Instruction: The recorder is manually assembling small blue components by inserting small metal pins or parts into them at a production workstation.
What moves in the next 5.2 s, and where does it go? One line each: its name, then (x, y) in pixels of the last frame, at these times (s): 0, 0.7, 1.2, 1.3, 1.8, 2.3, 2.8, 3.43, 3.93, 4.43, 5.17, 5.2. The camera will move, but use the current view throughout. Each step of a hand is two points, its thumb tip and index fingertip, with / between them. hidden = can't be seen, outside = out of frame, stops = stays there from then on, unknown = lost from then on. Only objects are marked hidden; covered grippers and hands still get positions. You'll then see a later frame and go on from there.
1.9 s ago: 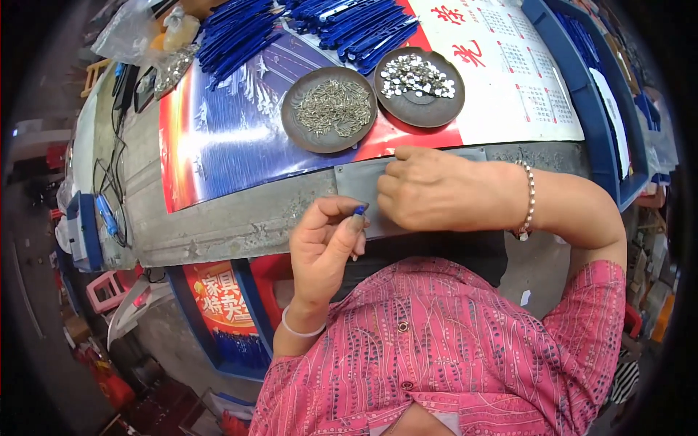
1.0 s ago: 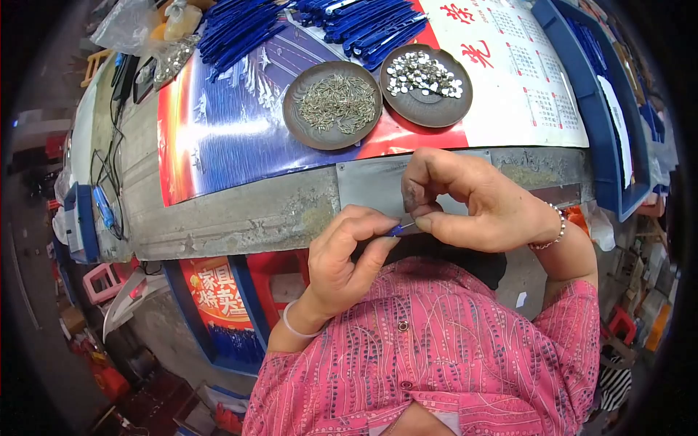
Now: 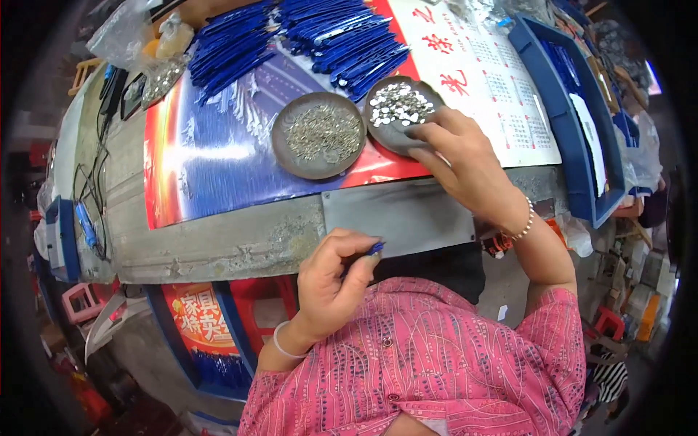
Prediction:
blue plastic stick: (374, 250) (350, 238) (388, 228) (395, 225) (402, 228) (401, 240) (405, 234) (410, 237) (388, 230) (394, 248) stops
small silver cap: hidden hidden hidden (421, 235) (401, 237) (405, 240) (407, 236) (412, 240) (405, 245) (397, 251) hidden hidden
left hand: (367, 258)/(371, 244) (347, 246)/(345, 233) (385, 240)/(386, 223) (390, 239)/(391, 220) (395, 247)/(398, 223) (396, 257)/(396, 236) (397, 256)/(399, 235) (403, 254)/(406, 234) (384, 259)/(374, 246) (386, 266)/(381, 255) (400, 242)/(400, 225) (396, 236)/(399, 220)
right hand: (420, 159)/(420, 145) (398, 161)/(402, 149) (430, 220)/(439, 207) (426, 238)/(434, 225) (405, 241)/(420, 229) (405, 246)/(415, 231) (395, 244)/(409, 232) (436, 209)/(475, 168) (413, 204)/(437, 156) (382, 260)/(410, 263) (455, 207)/(465, 217) (460, 205)/(469, 212)

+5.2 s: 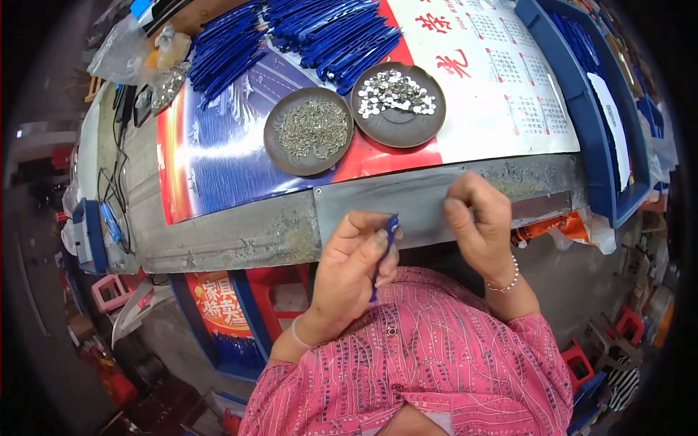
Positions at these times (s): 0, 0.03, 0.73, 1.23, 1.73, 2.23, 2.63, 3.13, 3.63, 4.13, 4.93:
blue plastic stick: (384, 253) (381, 249) (382, 180) (328, 195) (362, 192) (405, 218) (401, 235) (404, 245) (402, 252) (395, 242) (400, 233)
small silver cap: hidden hidden hidden hidden hidden (409, 219) (408, 229) (406, 241) (405, 253) hidden hidden
left hand: (381, 239)/(383, 221) (378, 233)/(382, 215) (414, 189)/(425, 178) (358, 208)/(377, 191) (398, 197)/(404, 188) (393, 239)/(399, 209) (392, 261)/(390, 238) (396, 267)/(394, 247) (394, 270)/(387, 250) (386, 267)/(383, 243) (391, 257)/(383, 230)
right hand: (444, 203)/(459, 212) (451, 199)/(464, 206) (478, 202)/(483, 202) (476, 203)/(482, 203) (472, 200)/(480, 200) (408, 230)/(417, 221) (385, 243)/(408, 238) (395, 248)/(411, 234) (410, 231)/(408, 224) (392, 245)/(401, 242) (390, 238)/(401, 229)

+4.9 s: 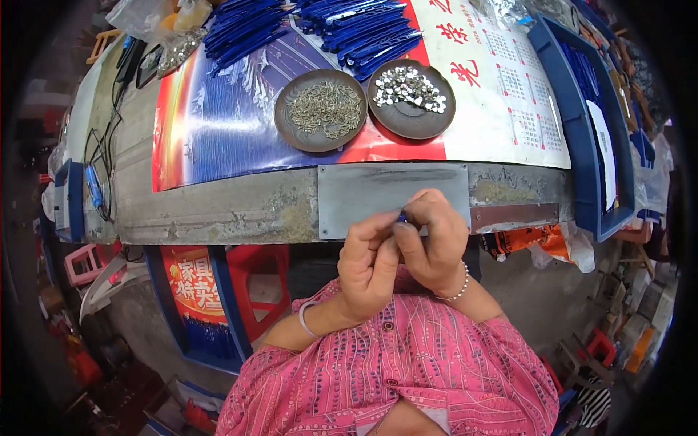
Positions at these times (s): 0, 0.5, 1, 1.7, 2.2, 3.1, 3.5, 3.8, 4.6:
blue plastic stick: (402, 218) (393, 225) (396, 226) (392, 229) (388, 222) (387, 226) (389, 223) (395, 214) (216, 343)
left hand: (390, 242)/(386, 213) (383, 248)/(378, 222) (387, 245)/(385, 223) (383, 252)/(381, 236) (379, 243)/(377, 228) (377, 246)/(377, 225) (380, 242)/(379, 227) (377, 241)/(378, 222) (222, 338)/(218, 337)
right hand: (393, 222)/(404, 214) (393, 230)/(400, 224) (395, 226)/(403, 223) (401, 228)/(399, 225) (387, 225)/(393, 219) (386, 227)/(392, 222) (390, 222)/(398, 221) (398, 218)/(397, 209) (364, 227)/(358, 224)

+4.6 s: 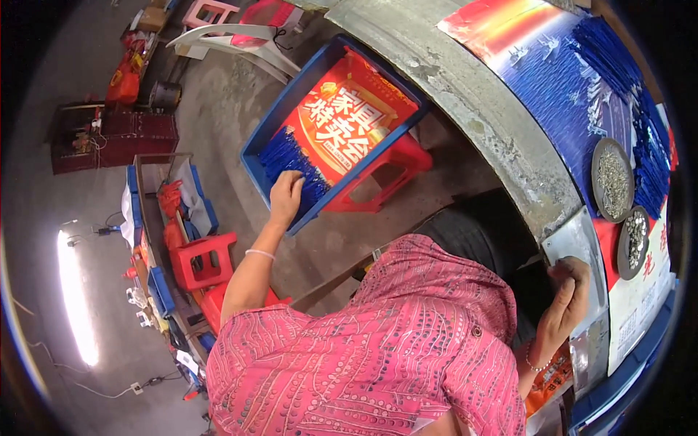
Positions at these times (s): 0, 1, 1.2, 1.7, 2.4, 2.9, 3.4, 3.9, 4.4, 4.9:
blue plastic stick: hidden (612, 79) (612, 79) (599, 75) (617, 82) (617, 82) (600, 74) (611, 71) (563, 190) (536, 240)
left hand: (302, 179)/(300, 174) (523, 134)/(539, 128) (596, 111)/(607, 110) (614, 98)/(618, 92) unknown
right hand: (572, 276)/(564, 266) (597, 311)/(598, 307) (597, 313)/(597, 310) (596, 314)/(594, 309) (594, 310)/(593, 308) (592, 309)/(592, 310) (595, 309)/(594, 309) (594, 306)/(595, 308) (618, 243)/(629, 232) (608, 186)/(614, 185)

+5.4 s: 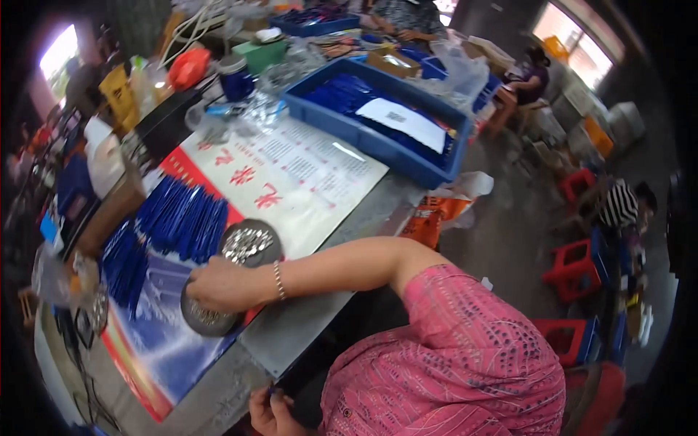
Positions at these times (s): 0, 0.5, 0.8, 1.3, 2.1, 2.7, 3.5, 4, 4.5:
blue plastic stick: (273, 389) (275, 382) (278, 378) (286, 344) (299, 324) (310, 327) (295, 338) (287, 324) (306, 324)
small metal pin: hidden hidden hidden (280, 330) hidden hidden hidden hidden (306, 294)
left hand: (276, 395)/(273, 388) (281, 386)/(277, 379) (283, 383)/(281, 376) (288, 351)/(276, 354) outside (530, 408)/(530, 346) (355, 362)/(309, 299) (301, 323)/(278, 291) (308, 334)/(305, 318)
right hand: (207, 301)/(205, 295) (211, 302)/(209, 297) (219, 309)/(218, 304) (273, 315)/(270, 318) (301, 279)/(298, 281) (309, 280)/(305, 284) (303, 283)/(303, 281) (294, 281)/(286, 282) (311, 289)/(308, 286)

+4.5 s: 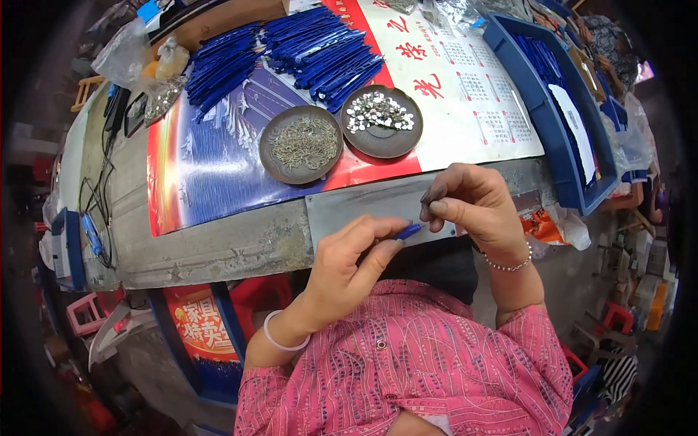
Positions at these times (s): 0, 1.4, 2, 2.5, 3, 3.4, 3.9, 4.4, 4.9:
blue plastic stick: (404, 233) (413, 265) (400, 274) (373, 251) (344, 228) (375, 221) (401, 210) (402, 175) (360, 207)
left hand: (392, 244)/(401, 225) (394, 270)/(396, 256) (372, 269)/(365, 270) (362, 239)/(363, 234) (441, 272)/(467, 223) (396, 391)/(352, 329) (390, 233)/(397, 182) (382, 197)/(395, 159) (356, 220)/(361, 200)
right hand: (437, 201)/(434, 196) (415, 258)/(406, 245) (395, 276)/(381, 267) (394, 246)/(399, 230) (414, 226)/(414, 214) (416, 226)/(418, 220) (416, 212)/(421, 205) (422, 154)/(405, 171) (420, 157)/(413, 140)

